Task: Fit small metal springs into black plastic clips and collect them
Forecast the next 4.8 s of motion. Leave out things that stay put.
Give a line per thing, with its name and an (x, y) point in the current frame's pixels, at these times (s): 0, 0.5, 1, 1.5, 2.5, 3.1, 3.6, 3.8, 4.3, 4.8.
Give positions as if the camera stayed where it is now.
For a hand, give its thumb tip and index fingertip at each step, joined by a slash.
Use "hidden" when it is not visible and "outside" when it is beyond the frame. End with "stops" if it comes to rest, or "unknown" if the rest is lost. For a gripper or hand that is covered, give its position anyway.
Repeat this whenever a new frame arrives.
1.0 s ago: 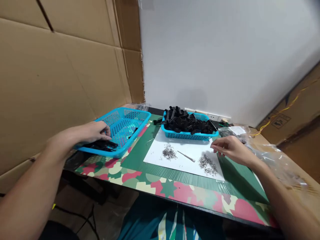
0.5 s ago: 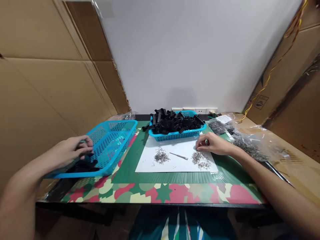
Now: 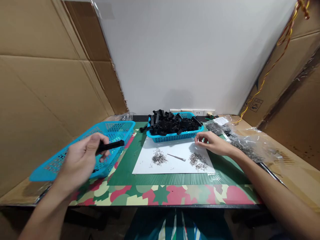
black plastic clip: (110, 146) (171, 172) (171, 174) (167, 174) (177, 175) (180, 177) (178, 166) (180, 169) (178, 168) (182, 170)
left hand: (101, 134)/(106, 146) (165, 167)/(165, 172) (166, 170)/(166, 178) (167, 166)/(171, 169) (175, 159)/(175, 165) (177, 159)/(177, 169) (179, 166)/(180, 160) (183, 172)/(183, 163) (184, 174)/(186, 169) (179, 177)/(186, 168)
right hand: (195, 142)/(198, 146) (199, 144)/(199, 147) (200, 144)/(202, 147) (182, 157)/(186, 158) (182, 161)/(179, 159) (185, 163)/(179, 167) (184, 153)/(186, 156) (184, 153)/(187, 156) (188, 159)/(188, 165) (187, 162)/(188, 166)

